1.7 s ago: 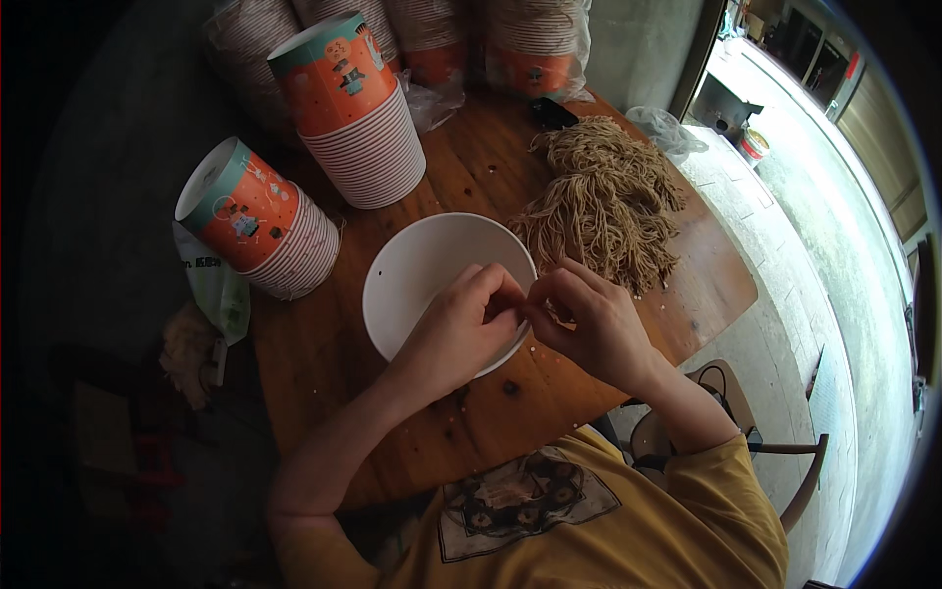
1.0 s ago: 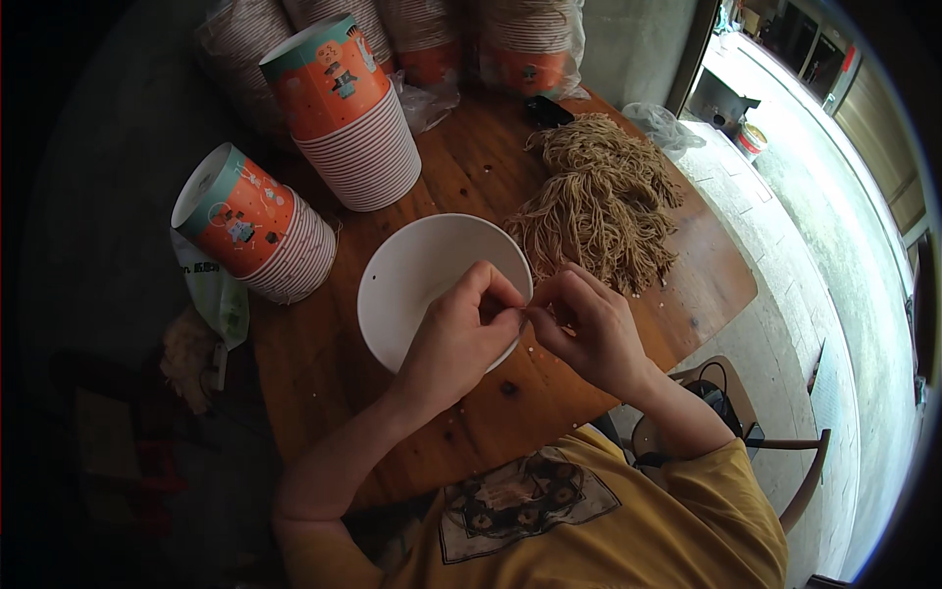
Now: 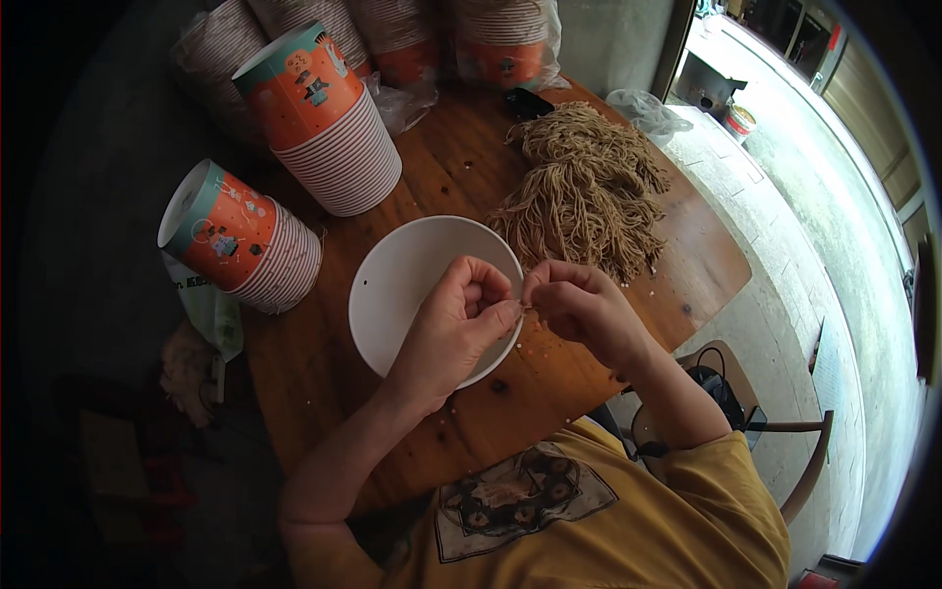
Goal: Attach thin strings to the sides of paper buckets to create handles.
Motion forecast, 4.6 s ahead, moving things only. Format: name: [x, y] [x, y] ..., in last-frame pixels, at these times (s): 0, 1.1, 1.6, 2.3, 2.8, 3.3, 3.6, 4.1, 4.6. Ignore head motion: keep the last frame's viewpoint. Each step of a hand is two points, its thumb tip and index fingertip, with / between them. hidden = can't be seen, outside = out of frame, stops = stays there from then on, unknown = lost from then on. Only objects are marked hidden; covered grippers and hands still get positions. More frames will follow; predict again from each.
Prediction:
orange and teal paper bucket: [434, 299] [440, 297] [441, 292] [435, 292] [391, 309] [367, 305] [376, 302] [383, 302] [389, 299]
thin tan string: [524, 308] [537, 314] [527, 344] [475, 378] [445, 317] [422, 290] [387, 270] [385, 294] [421, 289]
left hand: [515, 303]/[504, 287] [507, 310]/[512, 304] [504, 374]/[486, 355] [396, 369]/[409, 360] [389, 344]/[384, 319] [406, 357]/[413, 303] [405, 348]/[383, 278] [468, 351]/[449, 327] [454, 335]/[435, 322]
right hand: [539, 298]/[531, 300] [551, 319]/[546, 314] [550, 327]/[536, 311] [525, 371]/[496, 384] [594, 303]/[558, 298] [573, 239]/[544, 259] [457, 300]/[447, 302] [442, 289]/[437, 282] [478, 305]/[485, 307]

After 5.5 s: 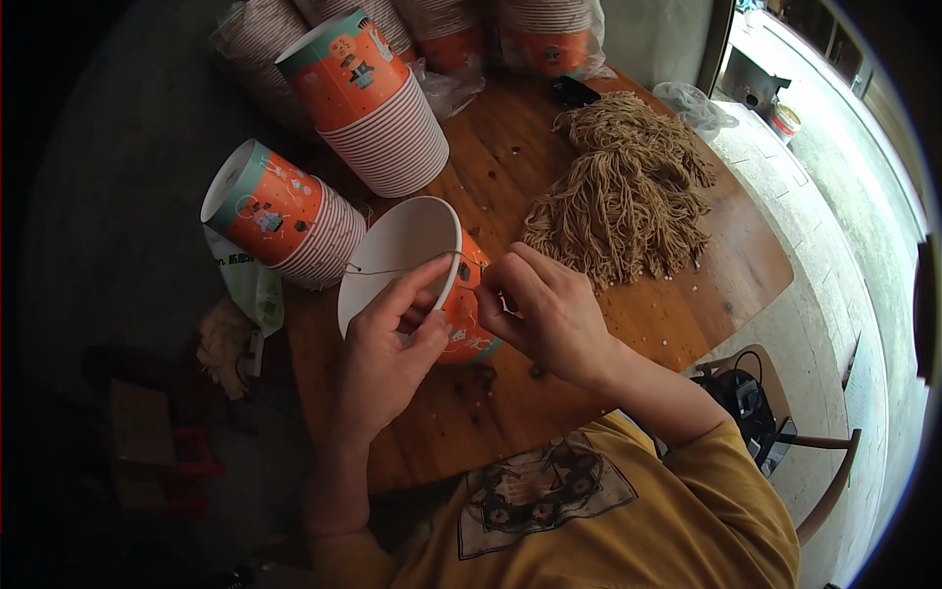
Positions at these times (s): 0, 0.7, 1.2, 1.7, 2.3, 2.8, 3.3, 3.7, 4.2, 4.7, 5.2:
orange and teal paper bucket: [419, 281] [428, 280] [433, 279] [432, 275] [427, 276] [424, 280] [423, 281] [414, 291] [415, 303] [410, 305] [420, 316]
thin tan string: [433, 261] [444, 260] [445, 261] [447, 260] [452, 265] [449, 265] [448, 263] [417, 285] [405, 303] [383, 289] [390, 303]
left hand: [440, 319]/[447, 262] [459, 320]/[465, 276] [469, 320]/[471, 270] [473, 311]/[472, 296] [460, 313]/[448, 304] [439, 324]/[449, 274] [436, 329]/[452, 268] [470, 297]/[471, 291] [474, 300]/[475, 289] [455, 292]/[453, 293] [483, 270]/[482, 268]
right hand: [485, 297]/[502, 285] [507, 303]/[518, 293] [506, 280]/[507, 284] [497, 293]/[487, 304] [499, 300]/[506, 302] [485, 298]/[498, 290] [478, 306]/[487, 298] [494, 312]/[504, 301] [503, 304]/[506, 295] [517, 297]/[517, 278] [526, 299]/[501, 292]

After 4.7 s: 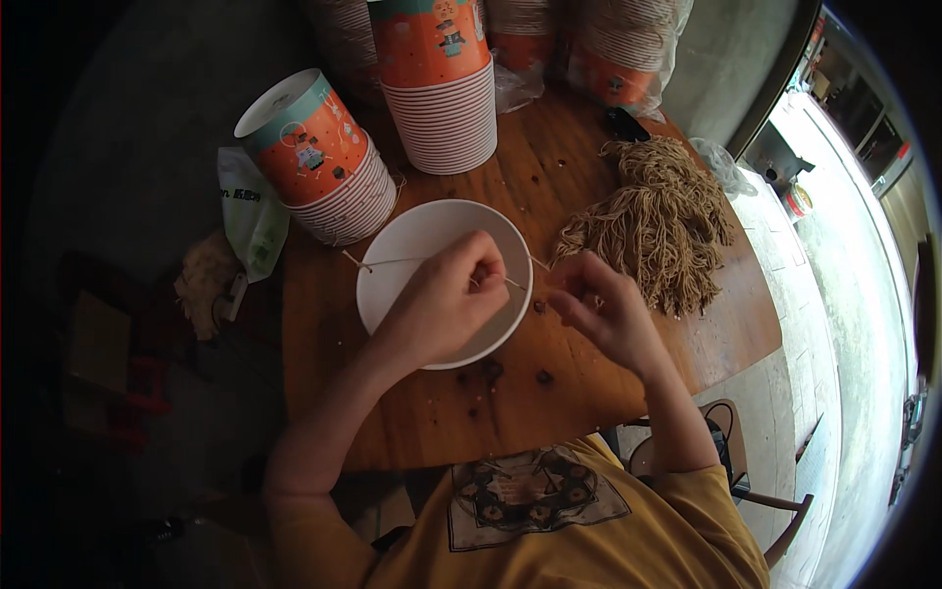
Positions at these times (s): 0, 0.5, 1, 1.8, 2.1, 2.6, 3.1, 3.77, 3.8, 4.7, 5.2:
orange and teal paper bucket: [445, 283] [459, 296] [466, 294] [466, 290] [470, 288] [474, 295] stops
thin tan string: [419, 259] [435, 275] [447, 284] [431, 290] [431, 298] [428, 293] [438, 289] [464, 279] stops
left hand: [494, 281]/[492, 282] [537, 267]/[534, 264] [547, 297]/[556, 301] [540, 281]/[548, 284] [546, 283]/[554, 285] [548, 299]/[546, 286] [550, 308]/[541, 263] [542, 320]/[530, 283] [543, 319]/[530, 283] [532, 316]/[532, 303] [549, 316]/[543, 304]
right hand: [553, 301]/[556, 283] [576, 304]/[559, 291] [528, 273]/[510, 265] [567, 294]/[581, 294] [570, 293]/[578, 294] [577, 296]/[565, 276] [574, 308]/[566, 293] [563, 318]/[568, 308] stops

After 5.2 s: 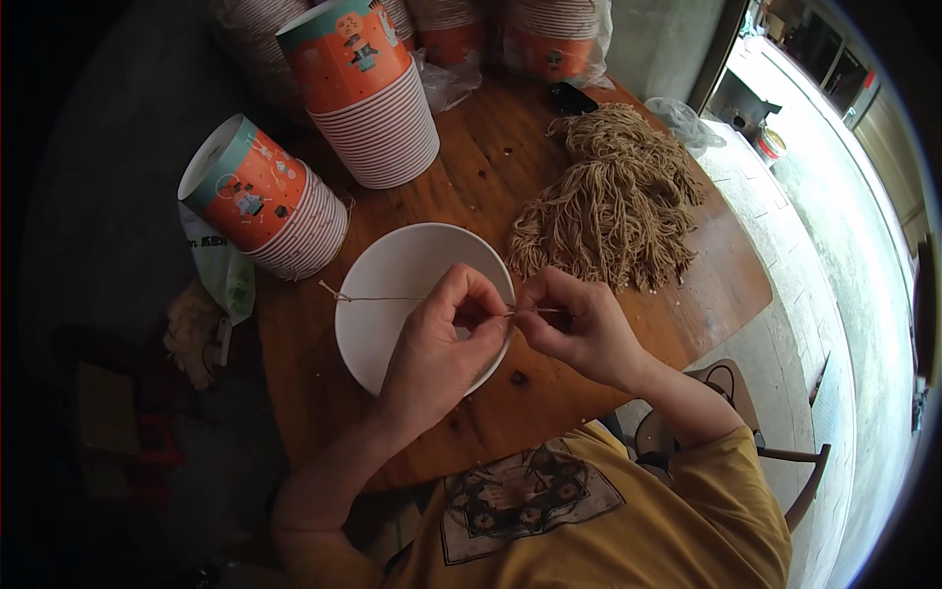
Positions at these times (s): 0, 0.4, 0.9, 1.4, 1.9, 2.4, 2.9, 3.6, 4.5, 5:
orange and teal paper bucket: [424, 311] [427, 310] [427, 310] [428, 313] [429, 312] [427, 313] [430, 315] [428, 313] [447, 321] [438, 341]
thin tan string: [415, 299] [419, 299] [417, 304] [418, 304] [423, 295] [423, 297] [429, 299] [430, 294] [448, 327] [444, 295]
left hand: [501, 321]/[493, 311] [507, 325]/[500, 306] [505, 318]/[497, 294] [506, 319]/[499, 294] [514, 318]/[501, 299] [508, 319]/[495, 301] [508, 331]/[500, 311] [497, 327]/[496, 312] [508, 390]/[525, 351] [491, 391]/[502, 350]
right hand: [521, 324]/[525, 310] [523, 317]/[525, 313] [521, 323]/[530, 316] [528, 323]/[533, 309] [530, 322]/[529, 310] [526, 321]/[526, 307] [533, 305]/[525, 314] [551, 291]/[539, 298] [526, 390]/[507, 384] [564, 351]/[545, 365]

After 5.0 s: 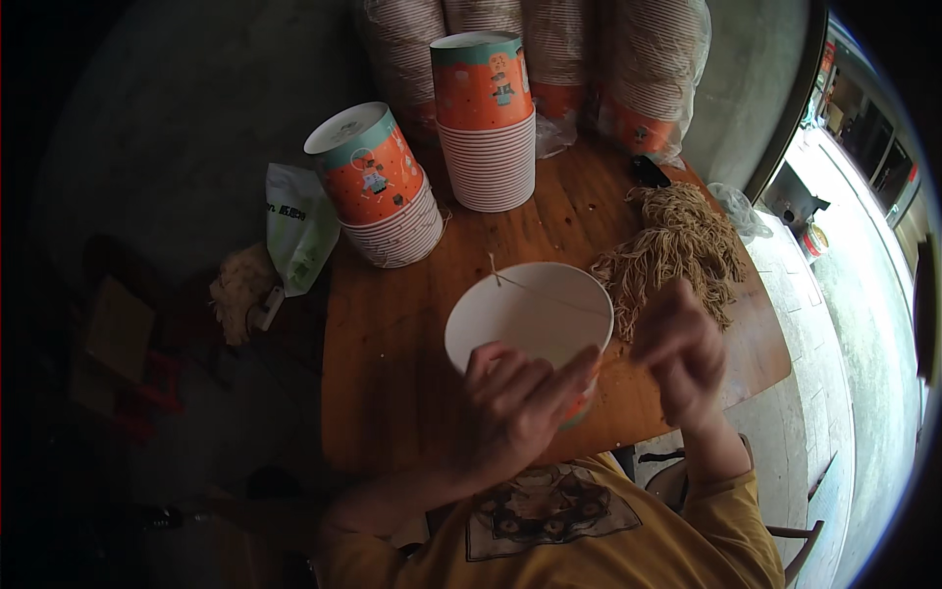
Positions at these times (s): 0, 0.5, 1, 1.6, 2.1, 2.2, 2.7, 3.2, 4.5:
orange and teal paper bucket: [530, 339] [446, 208] [360, 99] [369, 164] stops
orange and teal paper bucket: [481, 82] [481, 82] [481, 82] [481, 82] [483, 83] [484, 70] [543, 56] [507, 256] [496, 286]
left hand: [567, 387]/[590, 349] [378, 147]/[389, 148] [293, 83]/[320, 84] [314, 169]/[340, 167] [348, 238]/[350, 228] [377, 228]/[381, 216] [458, 104]/[473, 83] [456, 238]/[459, 237] [477, 308]/[483, 277]
right hand: [646, 345]/[635, 349] [534, 265]/[523, 139] [394, 51]/[406, 40] [375, 119]/[388, 118] [461, 63]/[484, 45] [462, 47]/[483, 34] [619, 60]/[614, 33] [633, 289]/[626, 277] [526, 299]/[535, 286]

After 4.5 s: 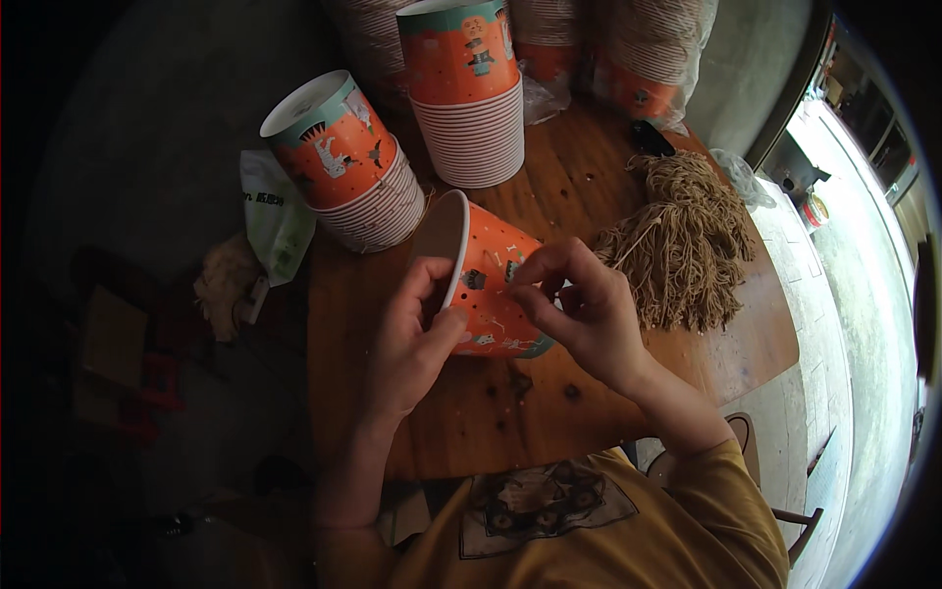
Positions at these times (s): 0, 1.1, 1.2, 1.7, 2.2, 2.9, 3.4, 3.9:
orange and teal paper bucket: [483, 277] [482, 276] [483, 277] [483, 277] [476, 308] [388, 345] [421, 343] [447, 336]
thin tan string: [567, 286] [611, 293] [611, 294] [611, 293] [621, 290] [575, 347] [494, 353] [516, 330]
left hand: [461, 307]/[467, 270] [470, 315]/[474, 280] [472, 316]/[475, 279] [476, 320]/[480, 280] [478, 330]/[489, 317] [439, 363]/[433, 362] [479, 333]/[478, 329] [524, 337]/[526, 336]
right hand: [518, 295]/[528, 280] [511, 325]/[514, 315] [514, 322]/[515, 314] [510, 326]/[513, 311] [511, 353]/[512, 327] [482, 428]/[475, 404] [513, 369]/[519, 361] [495, 309]/[499, 305]

